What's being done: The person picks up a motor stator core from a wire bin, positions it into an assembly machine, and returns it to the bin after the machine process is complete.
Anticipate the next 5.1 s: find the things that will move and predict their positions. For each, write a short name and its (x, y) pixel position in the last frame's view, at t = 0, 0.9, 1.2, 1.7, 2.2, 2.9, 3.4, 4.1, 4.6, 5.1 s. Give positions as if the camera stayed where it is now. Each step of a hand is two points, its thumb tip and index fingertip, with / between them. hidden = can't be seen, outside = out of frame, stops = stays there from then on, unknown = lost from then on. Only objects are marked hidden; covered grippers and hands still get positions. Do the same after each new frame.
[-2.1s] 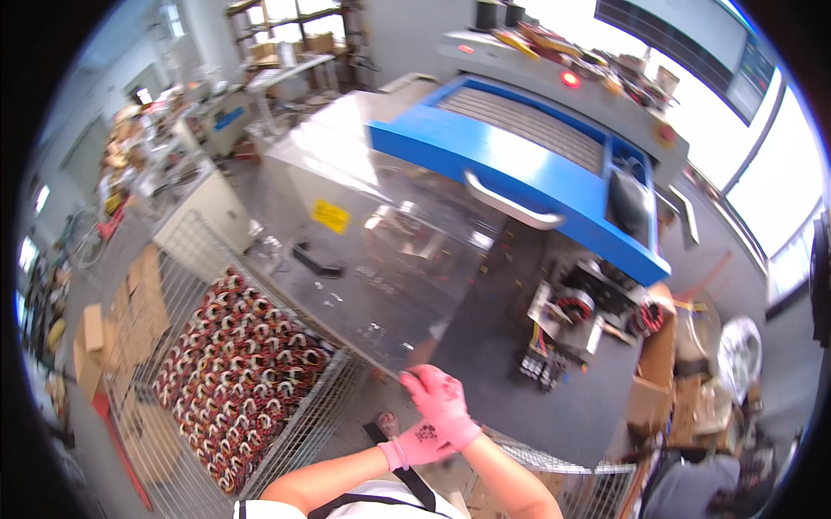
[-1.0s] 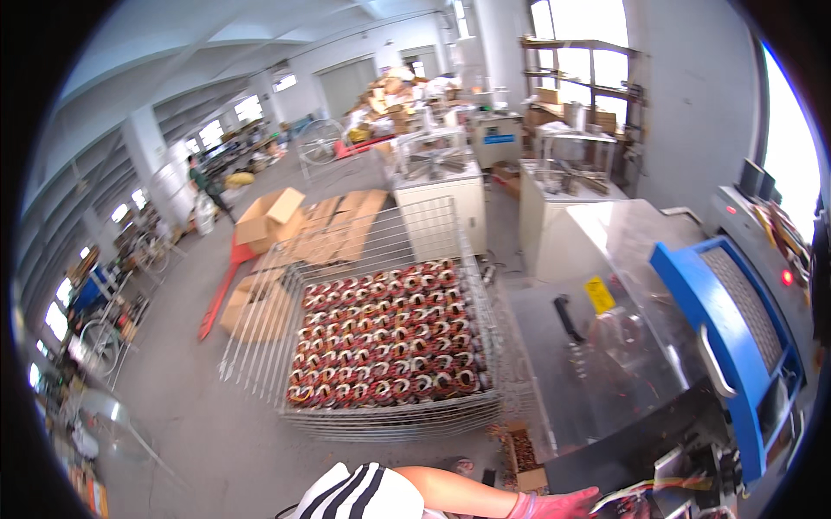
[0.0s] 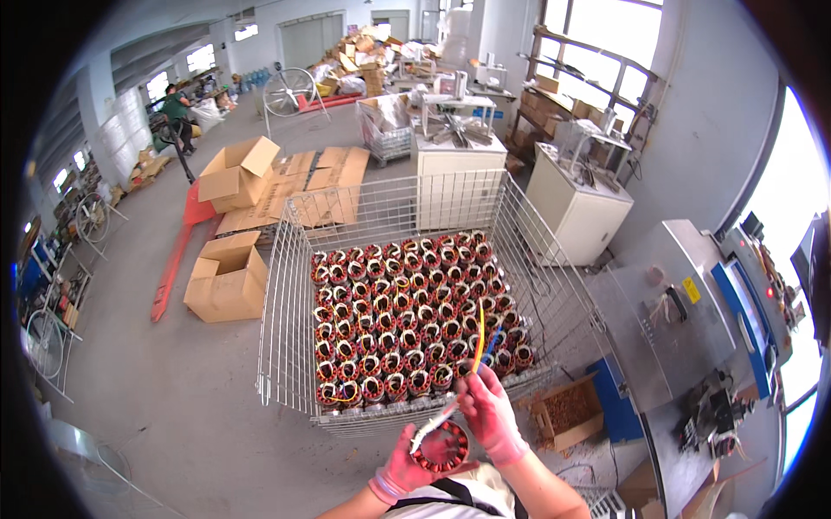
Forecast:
red-wound stator core with leads: (440, 446) (311, 329) (325, 300) (312, 284) (312, 283) (310, 301) (310, 301) hidden hidden hidden
left hand: (400, 421)/(455, 425) (316, 361)/(340, 348) (279, 336)/(250, 314) (266, 344)/(253, 338) (269, 345)/(254, 335) (274, 333)/(264, 327) (280, 315)/(267, 301) (574, 509)/(591, 488) (594, 498)/(609, 476) (595, 497)/(612, 477)
right hand: (474, 375)/(467, 362) (345, 381)/(347, 372) (342, 340)/(348, 337) (327, 308)/(323, 305) (322, 311)/(325, 305) (343, 329)/(339, 319) (482, 435)/(488, 429) outside outside outside

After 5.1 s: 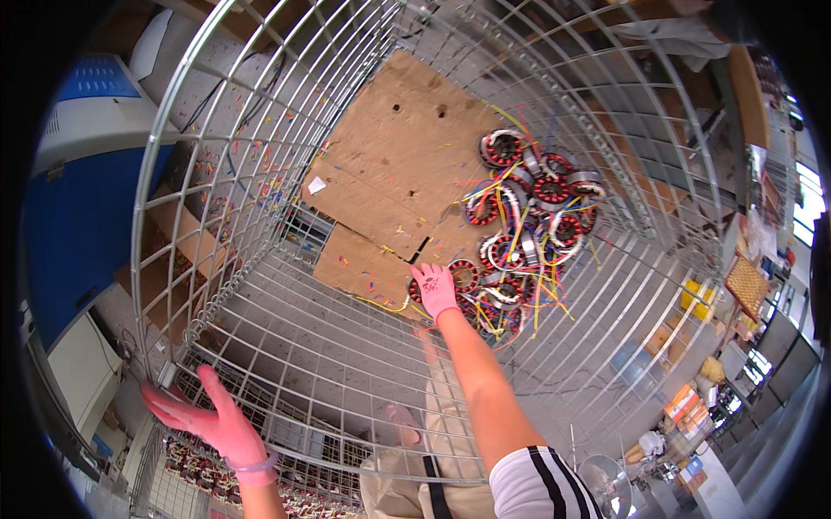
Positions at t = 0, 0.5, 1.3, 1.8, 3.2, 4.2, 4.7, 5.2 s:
red-wound stator core with leads: (421, 289) (424, 322) outside outside hidden hidden hidden hidden
left hand: (199, 366)/(144, 379) (204, 367)/(145, 375) outside unknown
right hand: (425, 283)/(417, 270) (428, 325)/(424, 328) outside unknown

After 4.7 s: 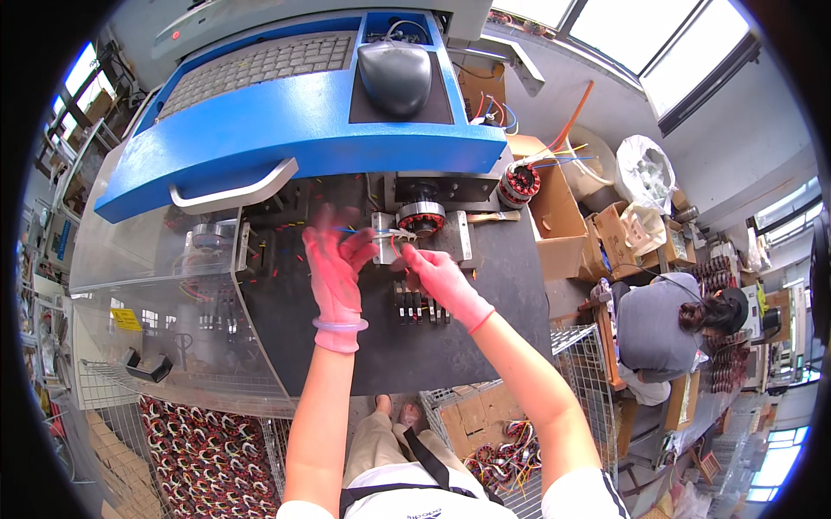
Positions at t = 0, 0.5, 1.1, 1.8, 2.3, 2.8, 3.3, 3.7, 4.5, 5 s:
red-wound stator core with leads: (210, 239) (210, 239) (210, 239) (210, 239) (210, 239) (210, 239) (210, 239) (210, 239) (221, 236) (234, 466)
clear sliding safety cover with yellow label: (171, 311) (171, 311) (171, 311) (171, 311) (171, 311) (202, 290) (431, 275) (453, 285) (422, 340) (422, 340)
left hand: (316, 234)/(342, 218) (418, 352)/(411, 321) (296, 262)/(317, 253) (412, 354)/(405, 323) (411, 365)/(399, 334) (364, 449)/(358, 428) (259, 425)/(236, 410) (236, 353)/(215, 331) (244, 347)/(227, 322) (203, 462)/(227, 427)
right hand: (403, 253)/(404, 270) (412, 274)/(418, 275) (400, 277)/(407, 274) (403, 282)/(410, 276) (396, 291)/(403, 283) (325, 414)/(321, 399) (570, 348)/(559, 339) (570, 357)/(574, 341) (224, 244)/(218, 217) (204, 413)/(208, 399)

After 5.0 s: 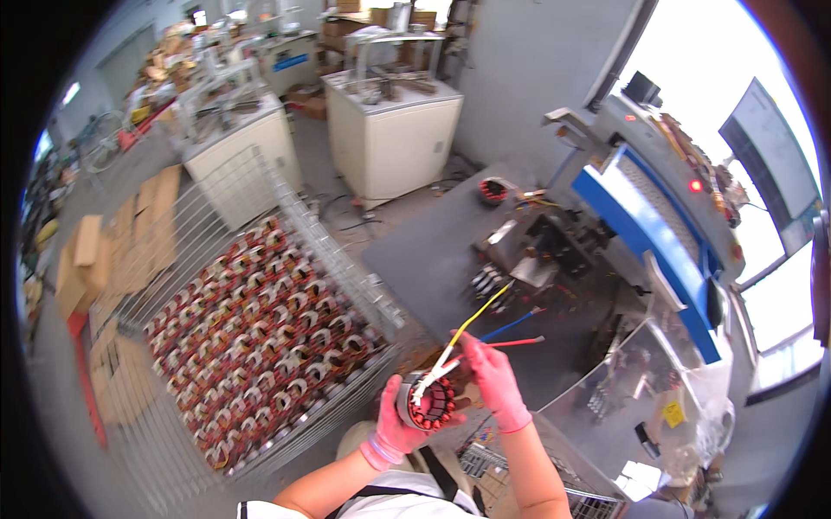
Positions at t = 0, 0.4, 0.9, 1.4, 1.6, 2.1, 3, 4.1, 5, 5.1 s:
red-wound stator core with leads: (426, 401) (353, 502) outside (173, 454) (180, 384) (181, 355) (182, 354) (183, 354) (180, 355) (174, 356)
left hand: (392, 371)/(453, 371) (314, 482)/(363, 466) outside/(210, 507) (157, 468)/(145, 458) (142, 452)/(129, 447) (144, 464)/(137, 457) (143, 462)/(138, 456) (145, 465)/(136, 455) (144, 463)/(138, 455) (141, 458)/(137, 452)
right hand: (467, 348)/(459, 339) (377, 438)/(371, 424) outside (189, 465)/(187, 453) (191, 398)/(191, 390) (191, 359)/(188, 358) (187, 368)/(188, 360) (185, 369)/(187, 361) (183, 370)/(180, 356) (191, 388)/(187, 378)

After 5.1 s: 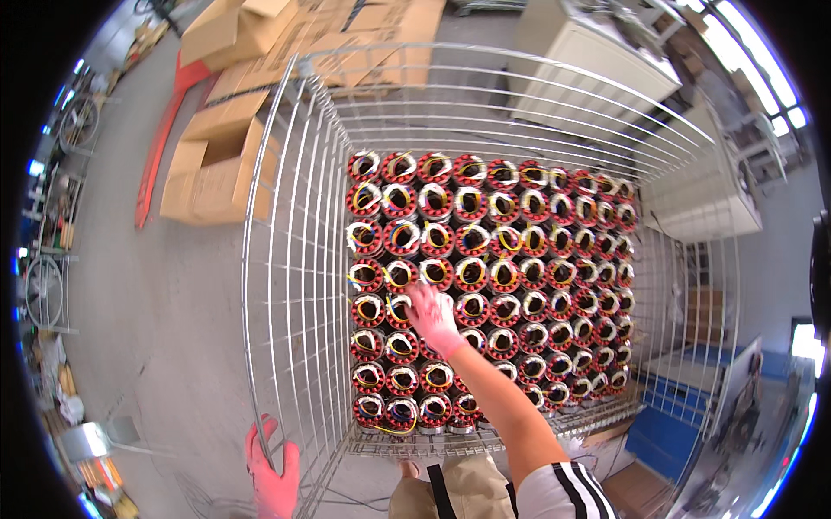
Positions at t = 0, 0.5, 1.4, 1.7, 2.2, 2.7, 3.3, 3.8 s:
red-wound stator core with leads: hidden hidden outside outside outside outside (547, 496) (547, 496)
red-wound stator core with leads: hidden hidden outside outside outside outside (517, 497) (517, 497)
left hand: (287, 448)/(268, 422) (282, 405)/(248, 384) (606, 505)/(605, 498) outside/(599, 514) (601, 518)/(602, 511) (605, 518)/(604, 507) outside/(602, 513) outside/(600, 515)
right hand: (410, 306)/(413, 288) outside outside outside outside (483, 518)/(482, 513) outside/(436, 516) (442, 517)/(430, 508)

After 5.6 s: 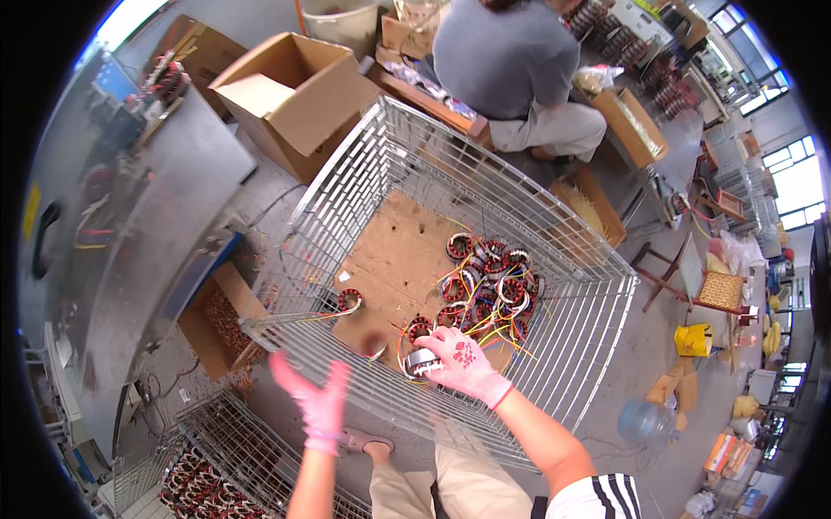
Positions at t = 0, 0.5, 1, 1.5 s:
red-wound stator core with leads: (423, 359) (207, 508) outside (116, 485)
left hand: (327, 375)/(277, 359) outside/(200, 504) unknown
right hand: (427, 372)/(419, 345) outside outside unknown

